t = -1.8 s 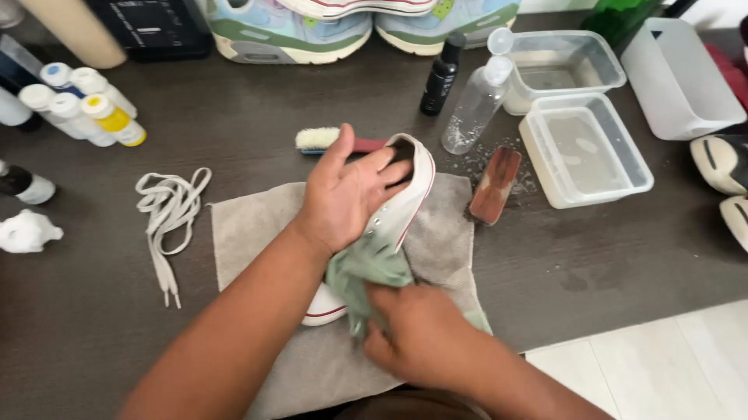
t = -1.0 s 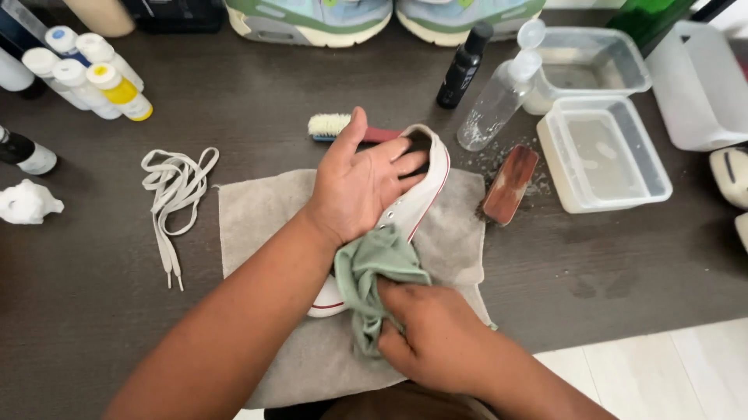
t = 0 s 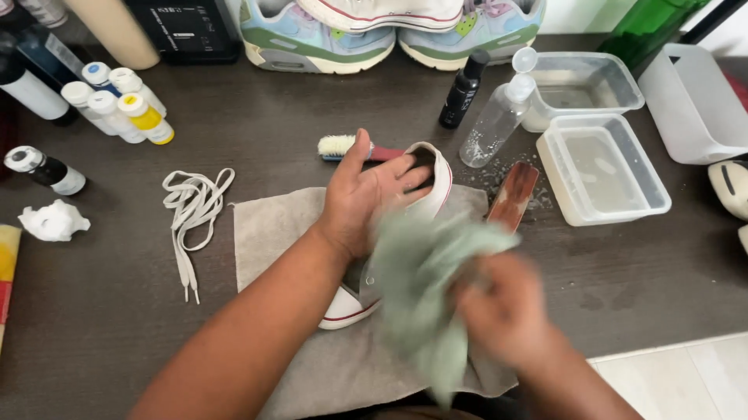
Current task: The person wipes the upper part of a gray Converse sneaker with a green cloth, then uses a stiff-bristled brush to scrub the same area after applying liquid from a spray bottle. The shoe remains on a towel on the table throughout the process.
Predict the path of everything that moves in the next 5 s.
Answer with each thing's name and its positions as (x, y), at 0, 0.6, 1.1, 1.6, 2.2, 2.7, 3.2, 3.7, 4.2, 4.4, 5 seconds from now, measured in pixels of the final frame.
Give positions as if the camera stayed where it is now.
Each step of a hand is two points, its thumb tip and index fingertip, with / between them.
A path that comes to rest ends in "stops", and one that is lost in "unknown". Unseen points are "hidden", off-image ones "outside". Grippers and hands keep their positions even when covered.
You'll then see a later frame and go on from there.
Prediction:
gray Converse sneaker without laces: (365, 262) (385, 245) (379, 256) (403, 227) (403, 200) (378, 254) (400, 220) (366, 283) (375, 255) (385, 248) (385, 248)
green cloth: (430, 286) (406, 297) (443, 206) (388, 290) (402, 245) (455, 197) (381, 282) (423, 187) (435, 253) (485, 249) (558, 379)
left hand: (362, 130)/(437, 152) (357, 127)/(422, 163) (359, 132)/(433, 160) (357, 132)/(435, 153) (354, 128)/(436, 153) (357, 128)/(433, 153) (354, 126)/(438, 147) (350, 132)/(429, 158) (383, 133)/(434, 156) (420, 145)/(448, 154) (568, 398)/(540, 377)
right hand: (466, 285)/(453, 278) (434, 316)/(432, 307) (418, 240)/(432, 235) (387, 331)/(396, 320) (393, 286)/(402, 279) (463, 218)/(476, 214) (377, 326)/(395, 319) (395, 256)/(405, 250) (452, 285)/(474, 290) (518, 270)/(525, 267) (580, 411)/(578, 389)

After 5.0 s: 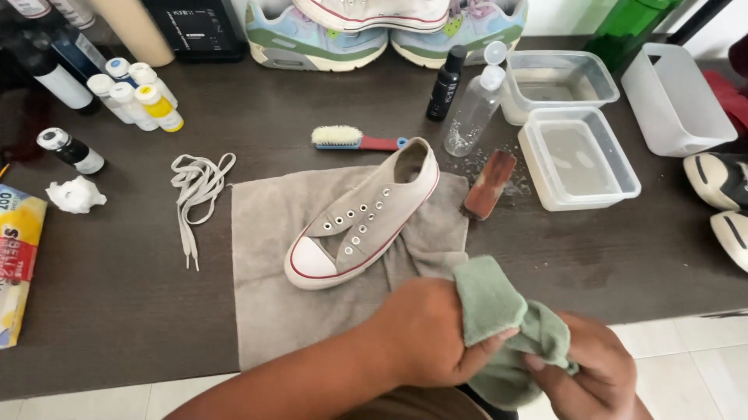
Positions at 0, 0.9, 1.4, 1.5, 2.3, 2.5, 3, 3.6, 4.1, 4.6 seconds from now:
gray Converse sneaker without laces: (362, 218) (362, 218) (377, 219) (378, 216) (371, 226) (359, 236) (371, 222) (371, 224) (380, 211) (364, 224)
green cloth: (508, 327) (525, 333) (481, 172) (458, 162) (406, 169) (408, 209) (437, 184) (413, 197) (375, 276) (388, 221)
left hand: (509, 334)/(492, 324) (549, 345)/(555, 352) (421, 137)/(410, 149) (426, 131)/(412, 149) (412, 117)/(423, 136) (406, 113)/(418, 147) (395, 113)/(421, 145) (394, 107)/(422, 148) (384, 106)/(420, 144) (380, 103)/(429, 152)
right hand: (530, 359)/(528, 338) (534, 343)/(533, 293) (498, 158)/(516, 140) (458, 146)/(493, 121) (418, 213)/(416, 166) (384, 248)/(364, 221) (476, 152)/(493, 114) (405, 242)/(395, 202) (387, 287)/(373, 240) (400, 253)/(404, 194)

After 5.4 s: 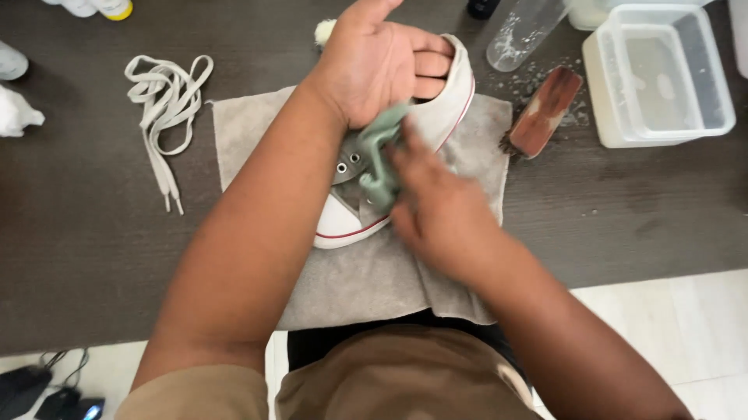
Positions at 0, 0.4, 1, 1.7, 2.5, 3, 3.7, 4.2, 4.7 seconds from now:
gray Converse sneaker without laces: (380, 152) (398, 152) (407, 137) (394, 159) (380, 160) (392, 160) (404, 148) (383, 165) (400, 144)
green cloth: (383, 157) (381, 212) (377, 181) (441, 100) (432, 190) (438, 101) (388, 232) (423, 122) (361, 247)
left hand: outside/(468, 55) outside/(469, 54) outside/(470, 57) outside/(463, 52) outside/(464, 50) outside/(482, 61) outside/(466, 51) outside/(478, 54) outside/(461, 47)
right hand: (400, 209)/(392, 146) (412, 229)/(384, 182) (407, 233)/(391, 172) (450, 142)/(464, 76) (478, 178)/(470, 130) (444, 152)/(454, 102) (430, 236)/(400, 209) (434, 166)/(442, 112) (406, 256)/(362, 219)

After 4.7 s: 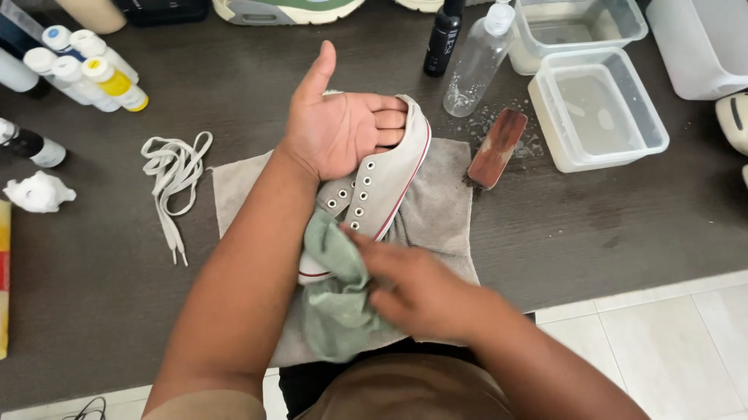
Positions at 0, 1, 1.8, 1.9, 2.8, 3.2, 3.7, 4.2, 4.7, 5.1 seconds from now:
gray Converse sneaker without laces: (370, 192) (372, 193) (361, 202) (360, 198) (358, 194) (347, 193) (350, 196) (352, 196) (362, 189) (364, 184)
green cloth: (337, 286) (340, 254) (594, 228) (594, 228) (624, 230) stops
left hand: (323, 46)/(414, 108) (322, 45)/(417, 109) (344, 149)/(365, 154) (337, 148)/(384, 155) (332, 135)/(349, 141) (322, 143)/(353, 150) (353, 165)/(359, 159) (363, 165)/(363, 163) (380, 139)/(377, 134) (379, 125)/(374, 117)
right hand: (379, 291)/(336, 261) (377, 287)/(345, 245) (624, 238)/(635, 196) (625, 237)/(639, 191) (506, 224)/(526, 179) (374, 197)/(382, 122) (395, 181)/(397, 167) (398, 184)/(398, 162) (416, 174)/(410, 149) (421, 169)/(437, 129)

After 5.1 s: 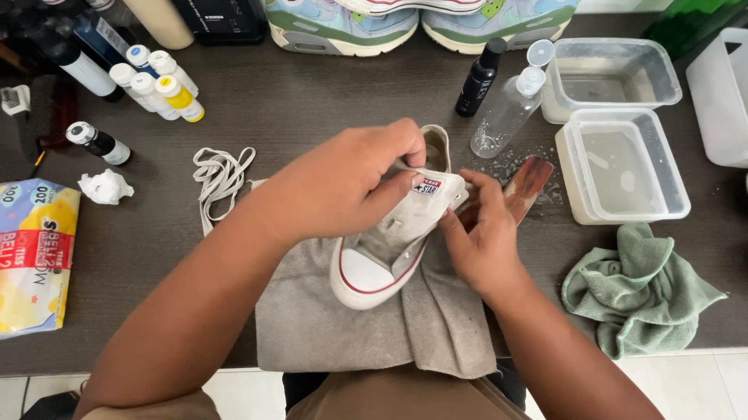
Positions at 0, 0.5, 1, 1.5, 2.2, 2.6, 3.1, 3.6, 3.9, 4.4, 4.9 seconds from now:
gray Converse sneaker without laces: (392, 222) (400, 213) (390, 220) (393, 206) (392, 207) (390, 207) (391, 211) (399, 213) stops
left hand: (413, 180)/(409, 172) (394, 199)/(391, 193) (377, 176)/(388, 148) (365, 157)/(379, 143) (368, 164)/(380, 149) (365, 166)/(381, 150) (393, 205)/(414, 172) (394, 233)/(403, 229) (389, 201)/(379, 230) (385, 200)/(403, 212) (395, 200)/(407, 213)
right hand: (445, 210)/(465, 175) (438, 197)/(427, 175) (436, 199)/(431, 173) (395, 251)/(407, 189) (402, 280)/(422, 217) (410, 261)/(412, 222) (418, 228)/(443, 182) (443, 203)/(455, 196) (437, 218)/(462, 177) (425, 227)/(442, 186) (433, 214)/(438, 185)

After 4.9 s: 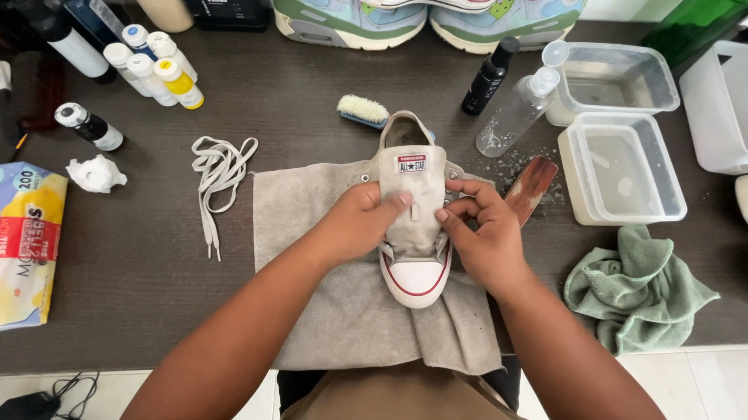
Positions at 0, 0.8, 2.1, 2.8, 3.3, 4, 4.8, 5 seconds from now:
brown wooden bristle brush: (531, 188) (525, 194) (641, 159) (643, 153) (683, 130) (665, 138) (687, 129) (689, 129)
left hand: (409, 198)/(420, 211) (413, 203)/(393, 229) (410, 204)/(415, 221) (410, 205)/(417, 217) (406, 205)/(404, 225) (391, 207)/(404, 217) stops
right hand: (443, 213)/(448, 184) (493, 236)/(521, 169) (613, 199)/(639, 118) (618, 187)/(646, 120) (724, 110)/(669, 128) (697, 129)/(655, 127) (730, 122)/(673, 119) (741, 120)/(678, 118)

